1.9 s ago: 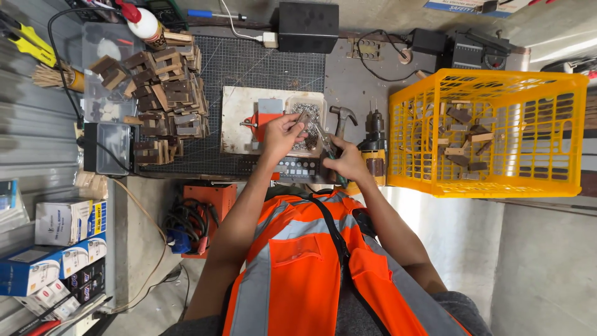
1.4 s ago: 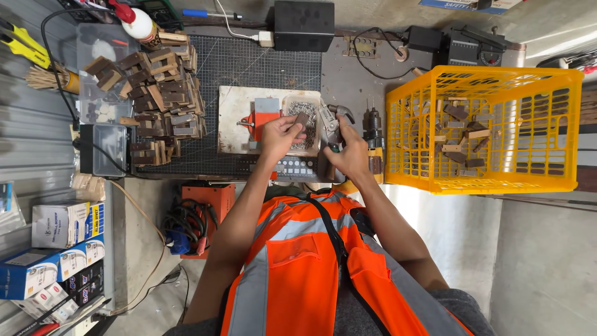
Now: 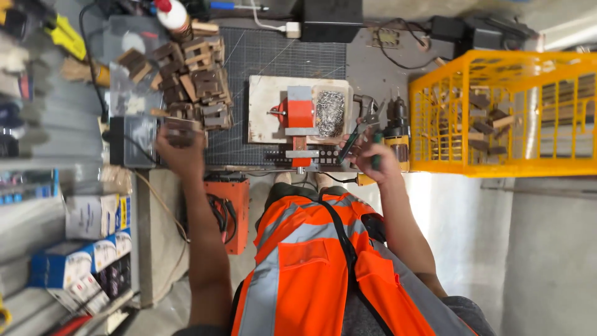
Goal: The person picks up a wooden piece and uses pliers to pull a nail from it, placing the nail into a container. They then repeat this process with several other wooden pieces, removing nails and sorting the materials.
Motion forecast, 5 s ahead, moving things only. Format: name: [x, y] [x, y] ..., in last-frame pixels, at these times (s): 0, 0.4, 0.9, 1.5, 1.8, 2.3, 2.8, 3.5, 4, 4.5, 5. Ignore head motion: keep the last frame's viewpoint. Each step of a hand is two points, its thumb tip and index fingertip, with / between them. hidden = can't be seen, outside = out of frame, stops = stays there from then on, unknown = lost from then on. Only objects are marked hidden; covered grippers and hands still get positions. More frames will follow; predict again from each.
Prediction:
green-handled locking pliers: [366, 135] [357, 145] [362, 139] [355, 138] [357, 134] [365, 124] [374, 135] [377, 121] [370, 127] [378, 129] [378, 135]
nailed dark and light wooden piece: [180, 132] [322, 114] [358, 110] [352, 105] [347, 104] [349, 112] [357, 101] [345, 119] [343, 121] [346, 115] [345, 114]
left hand: [201, 132]/[169, 125] [327, 134]/[316, 93] [338, 131]/[363, 83] [346, 87]/[340, 92] [330, 77]/[329, 81] [353, 114]/[340, 106] [353, 113]/[344, 109] [339, 110]/[347, 118] [340, 108]/[347, 117] [340, 105]/[346, 112] [338, 105]/[349, 112]
right hand: [369, 152]/[355, 126] [356, 167]/[349, 138] [373, 166]/[357, 134] [357, 157]/[357, 122] [356, 152]/[363, 115] [365, 146]/[362, 120] [381, 149]/[362, 129] [376, 139]/[387, 109] [376, 146]/[382, 112] [378, 141]/[387, 113] [377, 150]/[371, 122]

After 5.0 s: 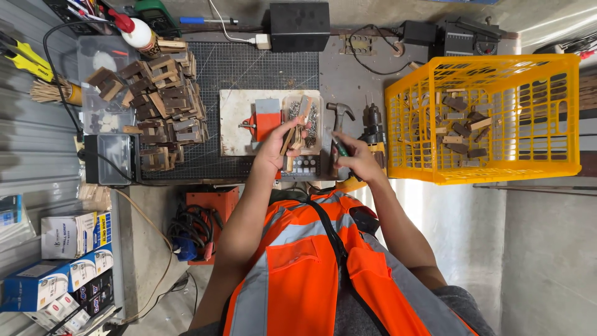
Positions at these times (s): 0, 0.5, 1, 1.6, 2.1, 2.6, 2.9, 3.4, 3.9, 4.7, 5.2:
green-handled locking pliers: [339, 146] [330, 148] [332, 147] [335, 153] [352, 131] [327, 136] [326, 135] [320, 137] [329, 129] [330, 124] [319, 147]
nailed dark and light wooden piece: [296, 129] [298, 139] [297, 137] [287, 145] [292, 128] [286, 117] [289, 121] [293, 122] [294, 118] [286, 121] [279, 141]
left hand: [295, 119]/[307, 125] [300, 123]/[311, 133] [300, 126]/[305, 127] [299, 131]/[301, 124] [289, 123]/[291, 126] [285, 119]/[286, 120] [292, 124]/[291, 125] [294, 124]/[294, 127] [291, 121]/[293, 122] [281, 122]/[283, 125] [276, 145]/[273, 136]
right hand: [337, 161]/[332, 133] [337, 167]/[322, 143] [340, 166]/[318, 144] [351, 174]/[329, 147] [358, 151]/[349, 115] [336, 157]/[337, 124] [333, 157]/[336, 123] [323, 158]/[332, 126] [328, 153]/[340, 122] [334, 143]/[342, 109] [325, 163]/[324, 133]

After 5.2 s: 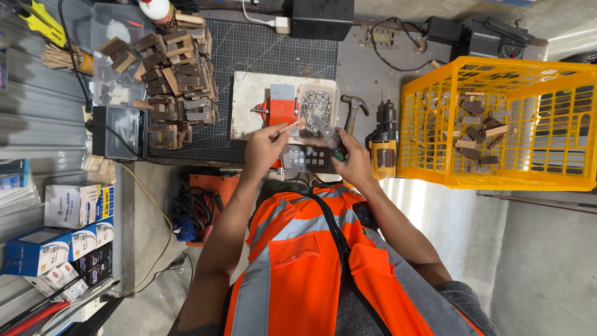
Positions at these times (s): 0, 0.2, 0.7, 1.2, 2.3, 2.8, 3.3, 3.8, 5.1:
green-handled locking pliers: [330, 139] [322, 142] [323, 127] [318, 136] [330, 127] [329, 124] [327, 122] [331, 121] [336, 132]
right hand: [335, 156]/[337, 125] [329, 160]/[331, 129] [320, 142]/[323, 143] [318, 145]/[325, 149] [343, 142]/[339, 115] [344, 135]/[338, 113] [344, 130]/[341, 114] [344, 133]/[340, 109] [340, 147]/[342, 125]

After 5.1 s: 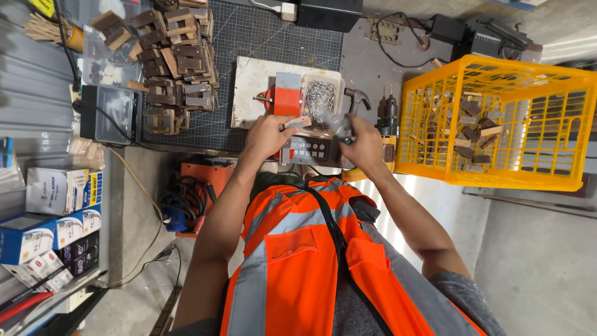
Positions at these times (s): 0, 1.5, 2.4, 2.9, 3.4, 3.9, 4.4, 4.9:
green-handled locking pliers: [340, 128] [346, 115] [390, 133] [342, 154] [325, 134] [323, 131] [320, 134] [323, 137]
nailed dark and light wooden piece: [297, 123] [302, 129] [315, 126] [308, 103] [309, 109] [306, 104] [300, 107] [310, 105]
left hand: [297, 130]/[294, 118] [301, 113]/[305, 121] [321, 103]/[323, 99] [302, 80]/[310, 82] [320, 100]/[316, 94] [319, 99]/[309, 88] [296, 95]/[294, 81] [317, 108]/[306, 98]
right hand: [342, 143]/[346, 121] [341, 131]/[352, 106] [383, 147]/[379, 122] [340, 168]/[329, 142] [325, 150]/[320, 127] [320, 147]/[327, 122] [317, 145]/[311, 126] [321, 147]/[320, 127]

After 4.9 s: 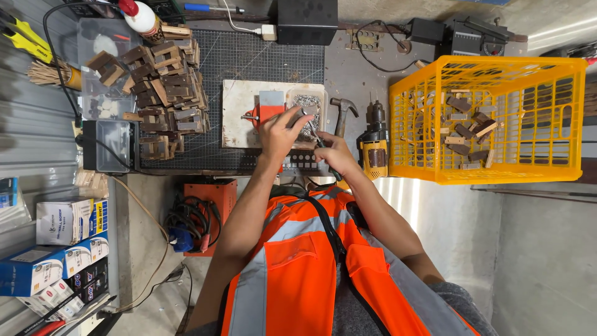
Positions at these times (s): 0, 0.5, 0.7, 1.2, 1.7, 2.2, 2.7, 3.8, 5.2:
green-handled locking pliers: [319, 144] [307, 132] [309, 138] [307, 125] [315, 120] [325, 122] [327, 126] [329, 141] [324, 126]
nailed dark and light wooden piece: [301, 114] [290, 112] [286, 117] [283, 115] [291, 113] [292, 108] [300, 107] [298, 111] [292, 111]
left hand: [308, 117]/[297, 108] [279, 106]/[287, 102] [288, 107]/[284, 102] [286, 103]/[272, 89] [284, 98]/[274, 81] [306, 110]/[290, 100] [304, 119]/[293, 117] [314, 120]/[311, 100] [306, 116]/[307, 111]
right hand: [318, 154]/[315, 134] [306, 150]/[314, 120] [308, 153]/[307, 128] [306, 145]/[317, 114] [308, 137]/[326, 96] [318, 137]/[328, 102] [325, 145]/[323, 109] [338, 157]/[308, 135] [328, 143]/[330, 111]

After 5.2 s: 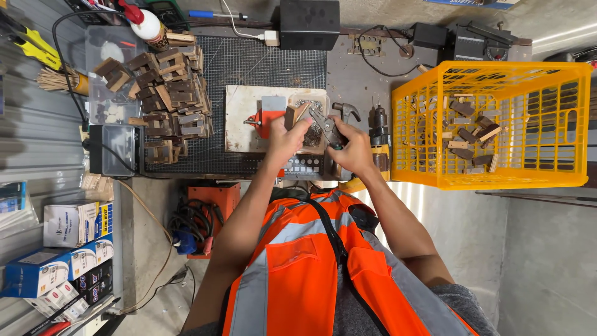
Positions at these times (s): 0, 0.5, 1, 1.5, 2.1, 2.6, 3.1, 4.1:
green-handled locking pliers: [327, 131] [334, 127] [327, 149] [438, 124] [336, 149] [327, 151] [335, 151] [342, 164]
nailed dark and light wooden piece: [296, 116] [279, 121] [293, 118] [289, 121] [311, 128] [317, 121] [327, 121] [308, 115]
left hand: [309, 121]/[310, 115] [291, 122]/[291, 117] [304, 123]/[301, 108] [292, 115]/[304, 112] [304, 112]/[319, 102] [300, 127]/[310, 107] [302, 131]/[308, 111] [317, 118]/[313, 102]
right hand: [331, 147]/[334, 116] [334, 145]/[324, 123] [325, 160]/[310, 145] [437, 132]/[434, 100] [335, 165]/[320, 140] [327, 164]/[316, 138] [335, 173]/[313, 142] [338, 168]/[318, 154]

